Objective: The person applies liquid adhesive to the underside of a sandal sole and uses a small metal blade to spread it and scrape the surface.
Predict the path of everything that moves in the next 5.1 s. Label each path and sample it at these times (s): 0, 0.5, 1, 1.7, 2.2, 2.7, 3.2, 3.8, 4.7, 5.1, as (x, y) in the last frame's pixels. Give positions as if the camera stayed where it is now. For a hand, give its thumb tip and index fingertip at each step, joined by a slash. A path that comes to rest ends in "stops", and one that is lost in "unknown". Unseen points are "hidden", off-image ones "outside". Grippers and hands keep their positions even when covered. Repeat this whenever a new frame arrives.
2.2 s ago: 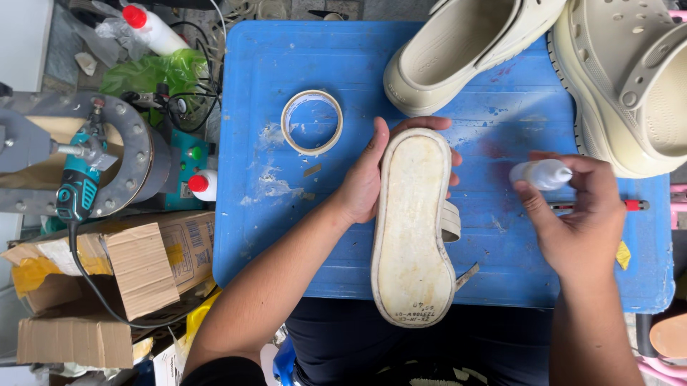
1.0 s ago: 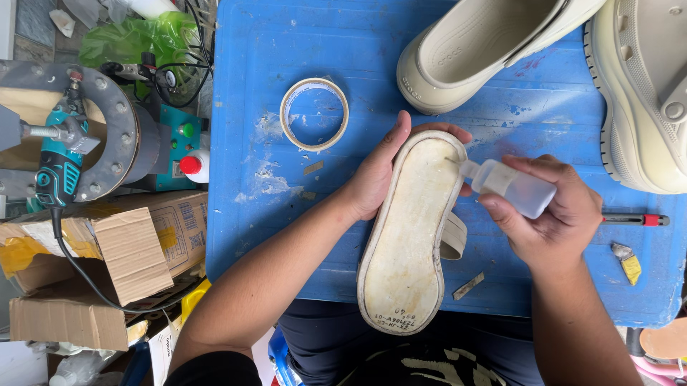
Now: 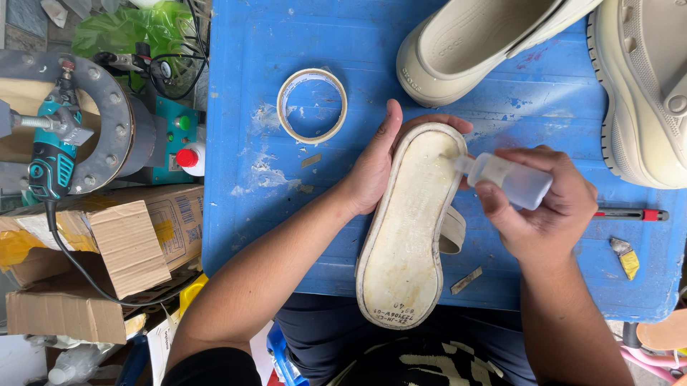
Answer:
cream sandal: (411, 223) (411, 224) (413, 224) (415, 216) (412, 221) (410, 216) (413, 207) (414, 212) stops
translucent glue bottle: (509, 180) (500, 172) (477, 195) (560, 168) (552, 170) stops
small metal blade: (466, 281) (466, 281) (466, 281) (466, 281) (466, 281) (470, 270) (458, 216) (438, 130) (416, 162) (410, 171)
left hand: (387, 100)/(464, 133) (389, 101)/(468, 131) (390, 101)/(464, 135) (387, 94)/(466, 131) (389, 96)/(466, 131) (386, 94)/(456, 133) (386, 92)/(460, 130) (380, 96)/(453, 123) (382, 100)/(455, 129) (379, 104)/(452, 128)
right hand: (484, 181)/(509, 159) (473, 172)/(502, 155) (452, 203)/(473, 172) (538, 181)/(583, 158) (459, 285)/(486, 285) (480, 286)/(480, 267) (487, 273)/(488, 259) (451, 137)/(451, 138) (434, 158)/(429, 162) (434, 167)/(424, 169)

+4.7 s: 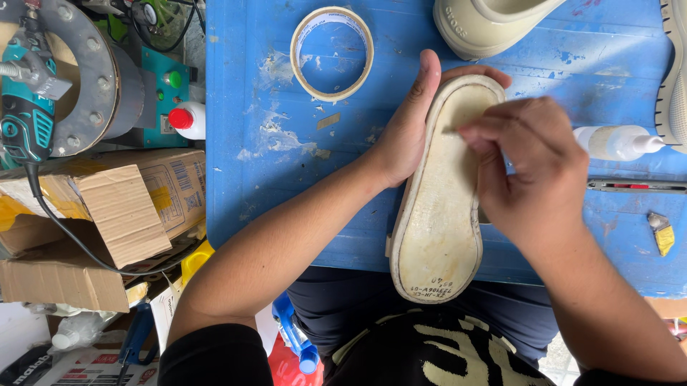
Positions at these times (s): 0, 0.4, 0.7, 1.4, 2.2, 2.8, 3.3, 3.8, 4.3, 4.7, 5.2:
cream sandal: (447, 189) (444, 190) (446, 186) (443, 188) (444, 187) (446, 184) (445, 184) (438, 193) (433, 201) (422, 204) (424, 203)
small metal blade: (456, 132) (447, 143) (455, 130) (448, 126) (443, 159) (439, 199) (442, 248) (519, 191) (501, 111) (490, 124) (497, 135)
left hand: (420, 54)/(501, 91) (415, 59)/(497, 91) (419, 54)/(501, 89) (411, 58)/(500, 92) (404, 54)/(498, 92) (400, 48)/(499, 90) (399, 50)/(501, 92) (417, 46)/(508, 105) (426, 50)/(515, 110) (446, 60)/(509, 151) (449, 65)/(501, 151)
right hand: (479, 127)/(475, 132) (479, 137)/(468, 141) (484, 130)/(472, 135) (482, 130)/(466, 128) (477, 164)/(454, 154) (468, 213)/(449, 193) (468, 256)/(451, 244) (532, 195)/(529, 184) (539, 101)/(516, 106) (536, 116)/(502, 112) (533, 122)/(503, 124)

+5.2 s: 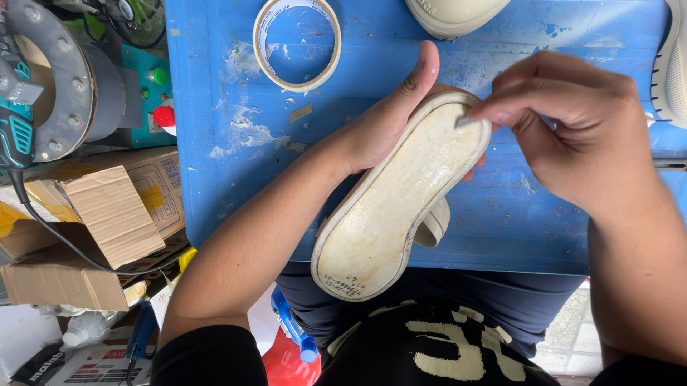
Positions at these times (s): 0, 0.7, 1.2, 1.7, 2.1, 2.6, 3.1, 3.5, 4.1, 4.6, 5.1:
cream sandal: (399, 195) (400, 197) (400, 196) (401, 197) (402, 197) (403, 197) (406, 199) (406, 198) (394, 204) (402, 214) (397, 212)
small metal blade: (467, 120) (476, 109) (477, 108) (469, 108) (464, 107) (472, 101) (473, 112) (507, 102) hidden hidden hidden
left hand: (412, 48)/(479, 136) (410, 63)/(491, 135) (409, 60)/(492, 137) (412, 65)/(503, 124) (408, 68)/(488, 137) (407, 60)/(492, 147) (413, 68)/(490, 145) (442, 79)/(494, 127) (447, 124)/(443, 100) (460, 116)/(440, 125) (458, 134)/(447, 118)
right hand: (508, 105)/(474, 108) (503, 105)/(494, 106) (503, 107)/(493, 107) (490, 105)/(481, 104) (489, 102)/(476, 102) (494, 91)/(484, 94) (495, 107)/(487, 103) (517, 101)/(510, 96) (506, 122)/(496, 123) (518, 125)/(502, 136) (521, 125)/(506, 133)

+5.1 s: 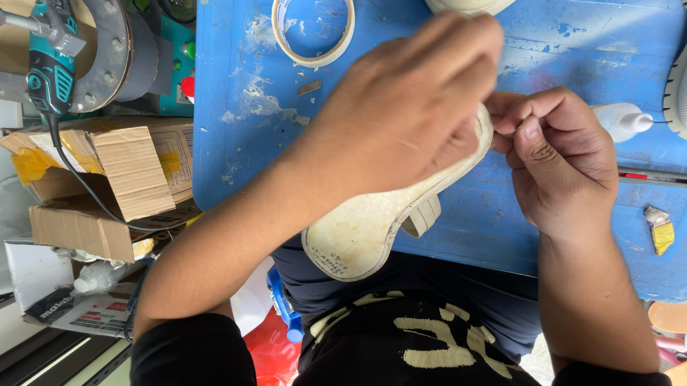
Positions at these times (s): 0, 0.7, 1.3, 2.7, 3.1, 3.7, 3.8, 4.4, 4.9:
cream sandal: (395, 196) (402, 189) (411, 190) (400, 198) (398, 200) (395, 200) (396, 198) (398, 192) (401, 187)
small metal blade: hidden hidden hidden (541, 125) (530, 122) (526, 124) (527, 123) (496, 119) (487, 113)
left hand: (463, 119)/(452, 101) (429, 141)/(429, 141) (513, 99)/(547, 46) (447, 115)/(452, 98) (453, 139)/(464, 115) (432, 131)/(437, 115) (424, 127)/(430, 110) (448, 144)/(463, 107) (460, 137)/(460, 88)
right hand: (529, 121)/(513, 128) (536, 121)/(520, 125) (535, 130)/(513, 118) (534, 128)/(514, 134) (521, 129)/(507, 141) (516, 131)/(502, 138) (518, 130)/(502, 139) (516, 118)/(524, 114) (508, 117)/(508, 116)

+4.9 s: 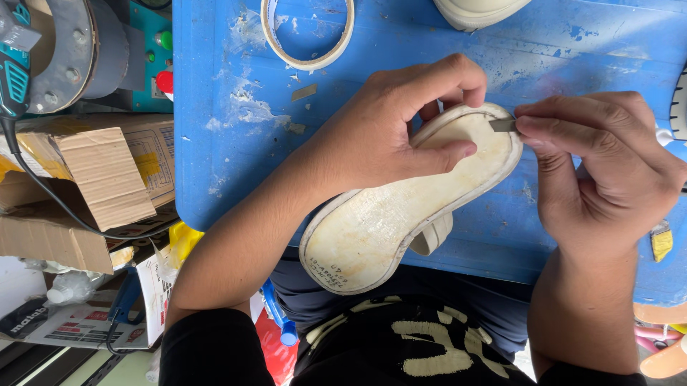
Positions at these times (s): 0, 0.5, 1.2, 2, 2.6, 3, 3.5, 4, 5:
cream sandal: (406, 198) (410, 198) (411, 198) (409, 202) (410, 192) (413, 190) (413, 190) (413, 193) (445, 185)
translucent glue bottle: (662, 136) (662, 136) (662, 136) (662, 136) (662, 136) (662, 136) (662, 136) (662, 136) (605, 142)
small metal blade: (503, 125) (505, 120) (508, 119) (517, 115) (546, 111) (585, 163) (579, 178) (574, 192) (574, 192)
left hand: (475, 153)/(478, 102) (480, 157)/(483, 110) (475, 157)/(499, 111) (477, 158)/(492, 114) (459, 93)/(443, 68) (445, 56)/(430, 49) (453, 71)/(447, 74) (480, 97)/(479, 80) (430, 38)/(522, 82)
right hand: (526, 131)/(526, 130) (537, 123)/(525, 127) (541, 127)/(527, 124) (535, 115)/(529, 117) (555, 121)/(559, 120) (580, 182)/(588, 178) (536, 186)/(550, 175) (637, 182)/(664, 191) (538, 159)/(610, 122)

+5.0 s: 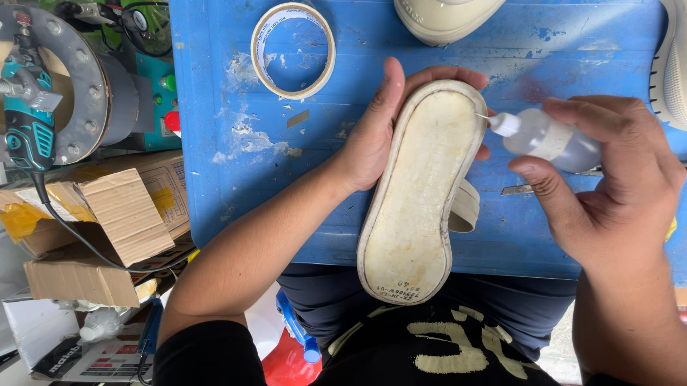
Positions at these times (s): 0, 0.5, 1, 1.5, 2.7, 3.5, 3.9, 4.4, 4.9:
translucent glue bottle: (550, 139) (499, 144) (525, 138) (543, 152) (523, 156) (538, 164) (515, 198) (515, 207) (499, 192)
right hand: (504, 159)/(562, 119) (462, 161)/(505, 107) (488, 156)/(528, 114) (504, 163)/(540, 123) (482, 171)/(518, 127) (499, 180)/(530, 141) (482, 210)/(504, 170) (484, 218)/(501, 176) (475, 203)/(492, 161)

